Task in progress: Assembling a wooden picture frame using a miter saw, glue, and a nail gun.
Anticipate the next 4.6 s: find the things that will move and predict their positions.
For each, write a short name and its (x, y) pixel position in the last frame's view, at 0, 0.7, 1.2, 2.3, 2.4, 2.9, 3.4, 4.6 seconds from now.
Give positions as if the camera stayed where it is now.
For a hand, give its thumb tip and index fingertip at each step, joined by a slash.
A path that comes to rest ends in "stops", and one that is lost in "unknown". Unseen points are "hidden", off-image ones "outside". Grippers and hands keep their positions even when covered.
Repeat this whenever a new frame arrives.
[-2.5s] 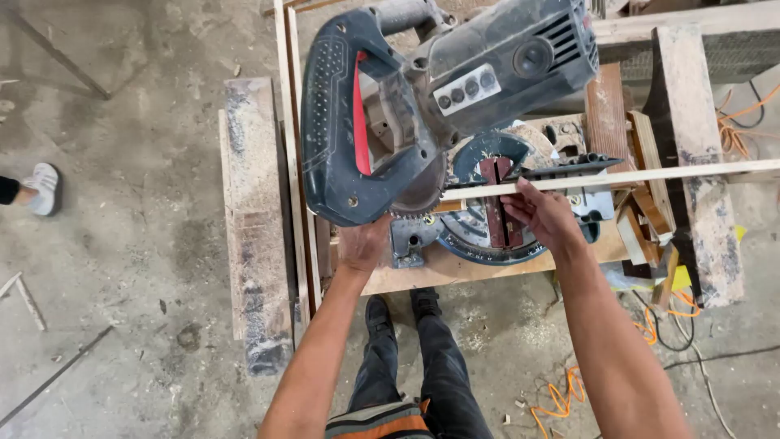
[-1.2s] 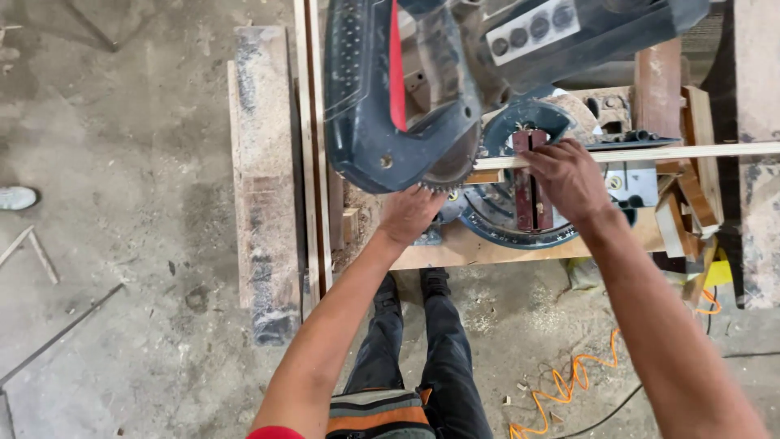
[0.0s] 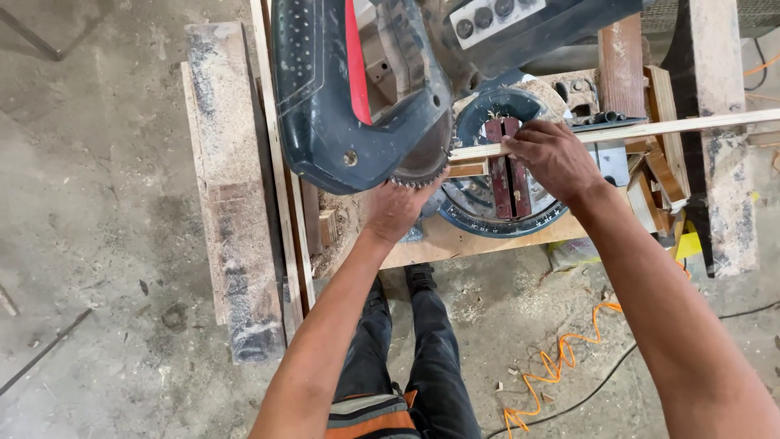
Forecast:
miter saw with blue handle: (408, 67) (408, 67) (408, 67) (408, 67) (408, 67) (408, 67) (445, 24) (504, 119)
long wooden strip: (585, 137) (561, 139) (553, 137) (584, 121) (584, 121) (580, 116) (647, 102) (655, 91)
short brown and white wood piece: (457, 171) (412, 178) (407, 172) (406, 165) (402, 165) (405, 162) (471, 146) (348, 156)
left hand: (418, 186)/(446, 166) (420, 188)/(438, 170) (421, 181)/(437, 167) (419, 170)/(431, 152) (416, 169)/(428, 150) (424, 165)/(429, 149) (442, 181)/(449, 137) (421, 155)/(410, 139)
right hand: (516, 157)/(505, 140) (506, 156)/(497, 142) (504, 151)/(496, 138) (505, 145)/(494, 126) (510, 143)/(493, 124) (596, 76)/(597, 60) (305, 18)/outside (490, 270)/(524, 193)

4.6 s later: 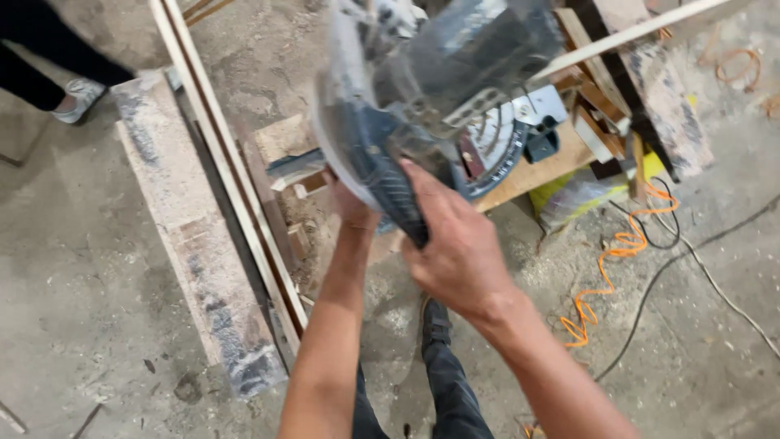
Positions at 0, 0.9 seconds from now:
long wooden strip: (573, 57) (410, 120)
short brown and white wood piece: (319, 182) (370, 159)
left hand: (384, 167)/(371, 155) (397, 147)/(397, 135)

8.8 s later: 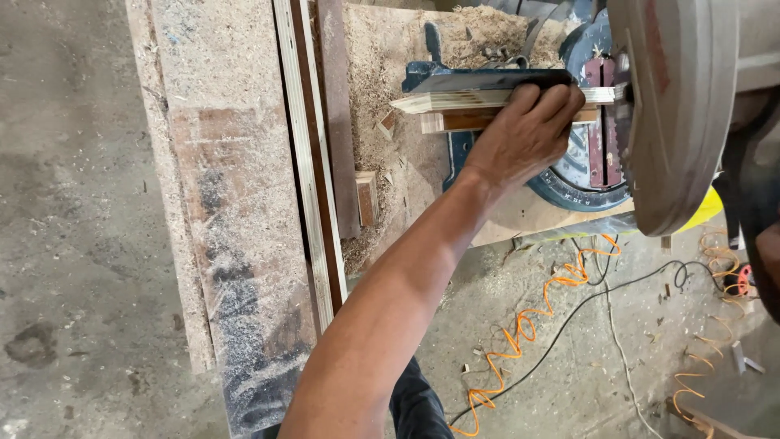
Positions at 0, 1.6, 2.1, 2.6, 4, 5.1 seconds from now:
long wooden strip: (600, 95) (608, 97) (600, 104) (607, 103) (610, 110) (577, 105)
short brown and white wood piece: (487, 121) (494, 126) (490, 125) (494, 118) (513, 114) (510, 119)
left hand: (526, 138)/(526, 139) (534, 135)/(535, 140) (534, 139)/(533, 140) (536, 135)/(539, 138) (552, 139)/(550, 142) (554, 144)/(548, 134)

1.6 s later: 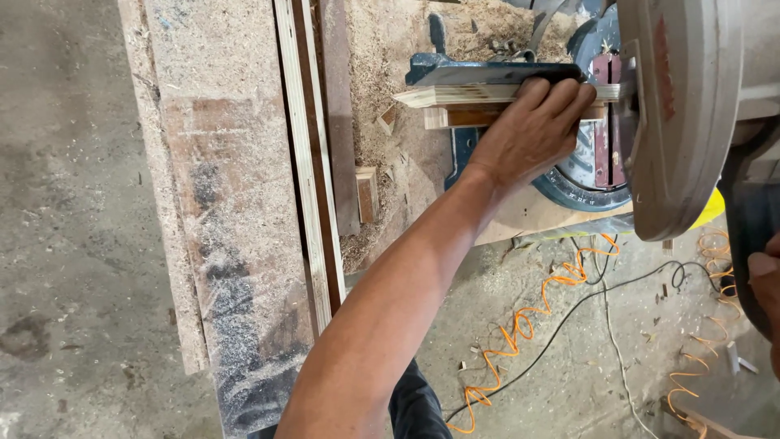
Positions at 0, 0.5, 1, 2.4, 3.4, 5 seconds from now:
miter saw with blue handle: hidden (682, 113) hidden (687, 122) (676, 115) outside
long wooden strip: (607, 93) (599, 100) (606, 99) (609, 106) (576, 100) outside
short brown and white wood piece: (490, 117) (485, 115) (489, 108) (509, 104) (506, 109) (555, 157)
left hand: (531, 129)/(532, 134) (531, 132)/(530, 134) (533, 128)/(536, 132) (549, 132)/(547, 135) (551, 137)/(546, 128) (507, 150)/(514, 121)

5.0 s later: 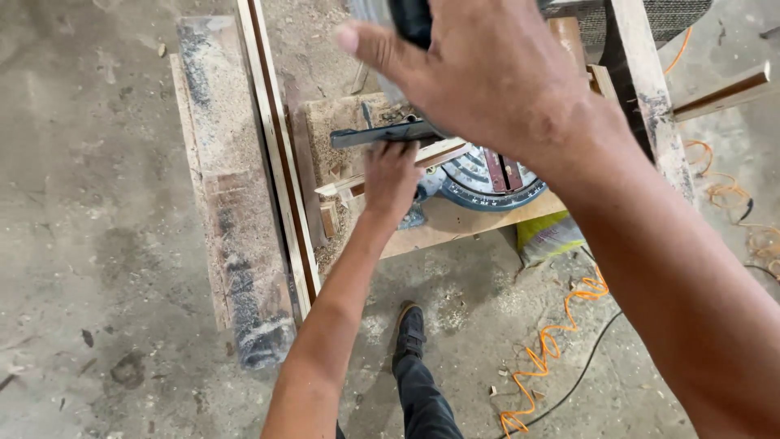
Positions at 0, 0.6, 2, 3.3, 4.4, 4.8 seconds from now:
miter saw with blue handle: (414, 37) (427, 16) hidden hidden hidden hidden
mitered wooden frame piece: (390, 167) (436, 235) (768, 332) outside outside outside
left hand: (423, 166)/(419, 142) (436, 250)/(452, 228) (703, 256)/(696, 248) outside outside outside
right hand: (354, 32)/(412, 10) (513, 256)/(503, 243) outside outside outside outside

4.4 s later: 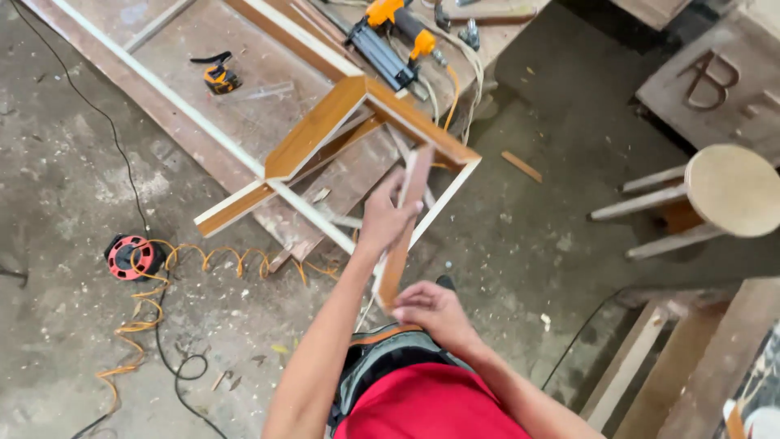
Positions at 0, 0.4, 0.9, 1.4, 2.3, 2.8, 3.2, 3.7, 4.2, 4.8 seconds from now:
mitered wooden frame piece: (403, 226) (415, 219) (415, 223) (418, 222) (405, 233) (397, 225) (396, 228) (381, 245) (362, 256) (375, 246)
left hand: (417, 202)/(394, 166) (425, 207)/(423, 194) (415, 213)/(416, 208) (418, 215)/(420, 210) (403, 216)/(402, 206) (370, 265)/(367, 245) (371, 266)/(367, 246) (366, 288)/(357, 259) (333, 272)/(323, 260) (318, 225)/(310, 211)
right hand: (400, 313)/(401, 301) (414, 224)/(414, 216) (424, 211)/(415, 196) (423, 207)/(413, 192) (417, 214)/(410, 194) (409, 229)/(401, 207) (411, 230)/(404, 209) (399, 245)/(388, 224) (399, 239)/(398, 238) (421, 257)/(425, 270)

